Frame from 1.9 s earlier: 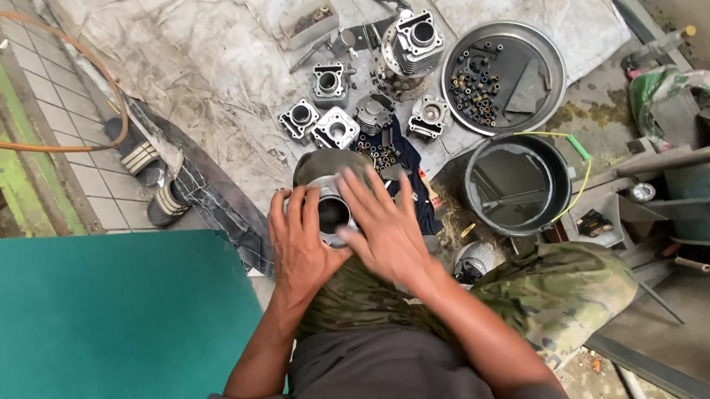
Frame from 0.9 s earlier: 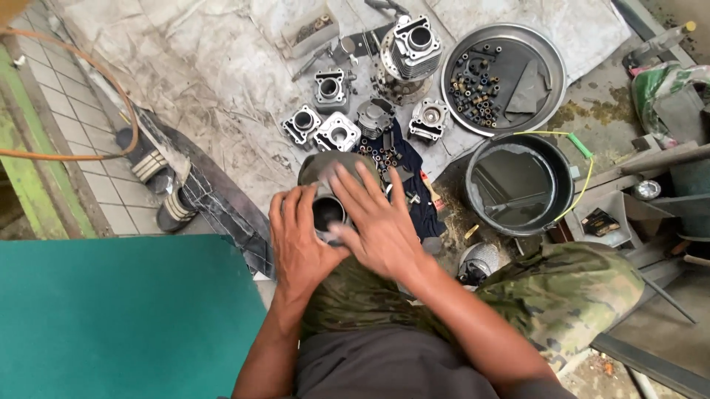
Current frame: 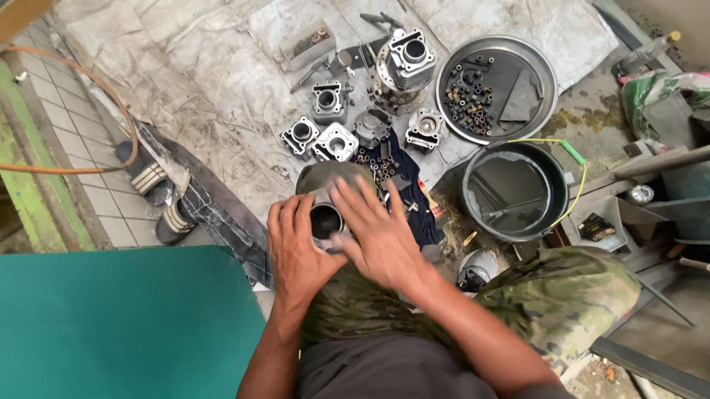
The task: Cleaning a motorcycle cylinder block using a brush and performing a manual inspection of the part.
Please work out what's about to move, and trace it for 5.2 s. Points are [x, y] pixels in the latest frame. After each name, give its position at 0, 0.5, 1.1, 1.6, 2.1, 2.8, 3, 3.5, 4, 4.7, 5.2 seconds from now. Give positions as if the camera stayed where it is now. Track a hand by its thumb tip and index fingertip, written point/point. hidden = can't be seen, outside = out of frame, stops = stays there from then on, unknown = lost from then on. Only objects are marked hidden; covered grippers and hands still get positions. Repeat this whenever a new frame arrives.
small dark gray sandpaper piece: hidden hidden hidden hidden [348, 212] [345, 182] [357, 218] [351, 191] [347, 210] [351, 211] [349, 201]
left hand: [342, 239]/[314, 193] [361, 241]/[311, 194] [334, 240]/[313, 197] [329, 238]/[310, 198] [348, 225]/[307, 193] [348, 220]/[310, 192] [351, 222]/[310, 195] [343, 217]/[309, 195] [352, 225]/[311, 194] [357, 237]/[319, 196] [363, 236]/[321, 198]
right hand: [333, 237]/[332, 190] [336, 266]/[341, 212] [330, 255]/[341, 201] [333, 251]/[343, 203] [373, 261]/[346, 224] [368, 228]/[341, 186] [379, 267]/[353, 226] [370, 240]/[343, 199] [370, 254]/[355, 210] [354, 283]/[363, 211] [348, 270]/[355, 205]

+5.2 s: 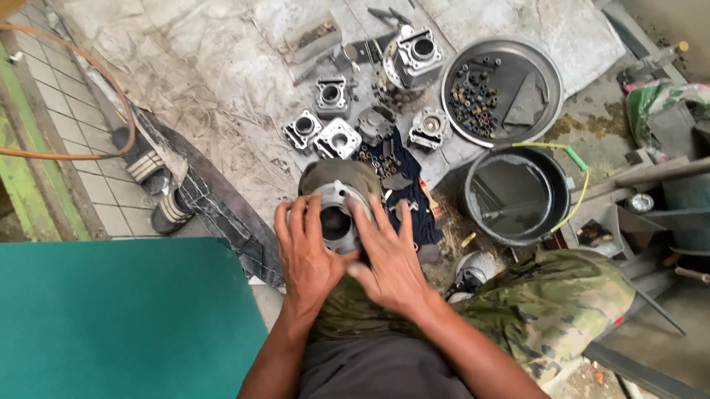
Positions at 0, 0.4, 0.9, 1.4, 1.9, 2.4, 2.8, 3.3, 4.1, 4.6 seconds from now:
finned metal cylinder block: [335, 221] [331, 219] [329, 217] [328, 219] [320, 226] [332, 215] [337, 218] [325, 213] stops
small dark gray sandpaper piece: [349, 201] [354, 223] hidden hidden hidden [346, 164] hidden hidden hidden hidden
left hand: [362, 236]/[320, 196] [350, 243]/[315, 197] [347, 232]/[314, 195] [337, 234]/[311, 197] [348, 252]/[285, 213] [362, 271]/[305, 229] [355, 250]/[314, 185] [346, 229]/[312, 190] [353, 228]/[314, 192] [347, 231]/[319, 194]
right hand: [347, 272]/[356, 205] [352, 294]/[362, 227] [339, 265]/[350, 203] [330, 245]/[338, 189] [339, 253]/[346, 199] [337, 223]/[348, 168] [335, 263]/[349, 210] [330, 240]/[340, 181] [326, 235]/[336, 180] [330, 240]/[343, 185]

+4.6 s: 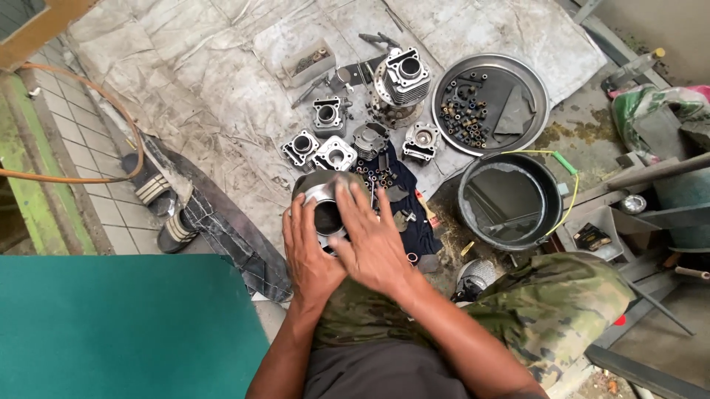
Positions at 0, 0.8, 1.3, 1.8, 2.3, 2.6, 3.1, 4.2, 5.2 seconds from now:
finned metal cylinder block: [326, 217] [321, 215] [322, 217] [328, 218] [326, 220] [325, 221] [337, 214] [342, 216] [331, 204]
left hand: [344, 233]/[316, 197] [339, 223]/[309, 194] [338, 235]/[309, 196] [351, 237]/[316, 197] [353, 263]/[306, 204] [347, 250]/[298, 205] [369, 245]/[304, 197] [367, 235]/[322, 205] [365, 210]/[310, 194]
right hand: [327, 240]/[338, 188] [320, 226]/[328, 176] [325, 243]/[333, 193] [344, 261]/[351, 216] [339, 244]/[343, 201] [351, 252]/[342, 216] [371, 248]/[355, 212] [375, 270]/[369, 225] [385, 220]/[359, 178]

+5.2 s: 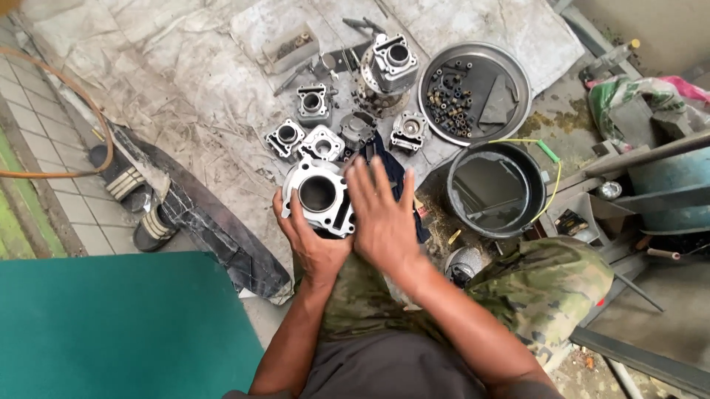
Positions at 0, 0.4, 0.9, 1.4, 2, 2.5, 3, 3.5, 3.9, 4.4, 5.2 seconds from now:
small dark gray sandpaper piece: hidden hidden [347, 212] [337, 210] [341, 209] [344, 209] [357, 180] [339, 222] hidden hidden [357, 183]
left hand: [355, 203]/[298, 188] [347, 203]/[300, 184] [343, 201]/[297, 185] [334, 203]/[275, 193] [348, 198]/[271, 186] [358, 208]/[283, 188] [363, 209]/[285, 189] [341, 207]/[285, 193] [345, 206]/[281, 194] [368, 212]/[276, 187] [359, 214]/[287, 187]
right hand: [375, 213]/[347, 170] [340, 211]/[349, 165] [334, 257]/[329, 217] [330, 263]/[321, 221] [344, 254]/[333, 220] [348, 257]/[337, 215] [363, 222]/[359, 181] [342, 268]/[334, 227] [290, 241]/[293, 193] [350, 223]/[352, 181] [358, 214]/[356, 178]

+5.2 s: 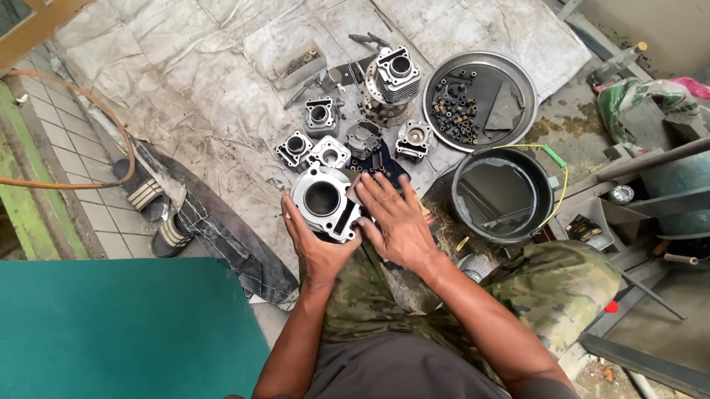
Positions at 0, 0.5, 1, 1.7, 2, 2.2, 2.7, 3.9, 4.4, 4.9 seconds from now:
finned metal cylinder block: [325, 202] [323, 206] [326, 205] [326, 211] [324, 206] [326, 204] [322, 206] [313, 206] stops
small dark gray sandpaper piece: [356, 190] [398, 194] [353, 193] [354, 207] hidden hidden hidden hidden [352, 201] [348, 211]
left hand: [361, 221]/[290, 195] [353, 232]/[301, 183] [316, 246]/[305, 184] [330, 190]/[324, 172] [325, 183]/[319, 168] [327, 184]/[319, 167] [318, 190]/[308, 169] [326, 198]/[299, 171] [329, 210]/[308, 180] [325, 208]/[302, 178]
right hand: [358, 220]/[355, 185] [403, 204]/[393, 184] [358, 216]/[348, 196] [332, 257]/[346, 213] [331, 241]/[343, 198] [333, 231]/[345, 191] [344, 227]/[346, 191] [334, 233]/[339, 202] [358, 204]/[352, 196] [350, 206]/[345, 205]

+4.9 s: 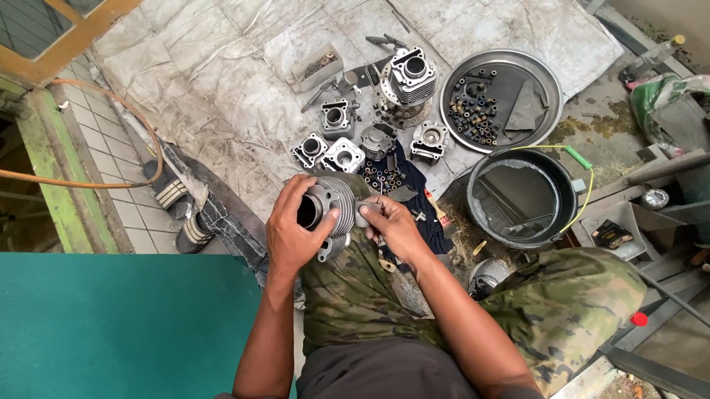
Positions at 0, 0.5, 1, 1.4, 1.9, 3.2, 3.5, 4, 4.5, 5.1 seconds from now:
finned metal cylinder block: [325, 212] [325, 213] [307, 221] [295, 228] [301, 225] [311, 215] [311, 210] [311, 214] [311, 212] [314, 207]
small dark gray sandpaper piece: [363, 213] [362, 202] [420, 213] hidden hidden hidden hidden hidden hidden hidden
worn olive-gray sandpaper scrap: [411, 222] [411, 222] [411, 222] [411, 222] [411, 222] [411, 222] [408, 219] [408, 242] [398, 249] [398, 249]
left hand: [338, 210]/[315, 180] [337, 213]/[314, 182] [320, 220]/[294, 194] [310, 226]/[279, 203] [312, 221]/[284, 200] [322, 225]/[293, 201] [322, 220]/[294, 195] stops
right hand: [365, 208]/[360, 207] [356, 204]/[359, 196] [416, 212]/[423, 211] [420, 256]/[425, 249] [414, 260]/[418, 262] [403, 241]/[417, 228] [411, 237]/[410, 236] [408, 239]/[411, 237] [410, 228]/[411, 225] [405, 206]/[402, 200]

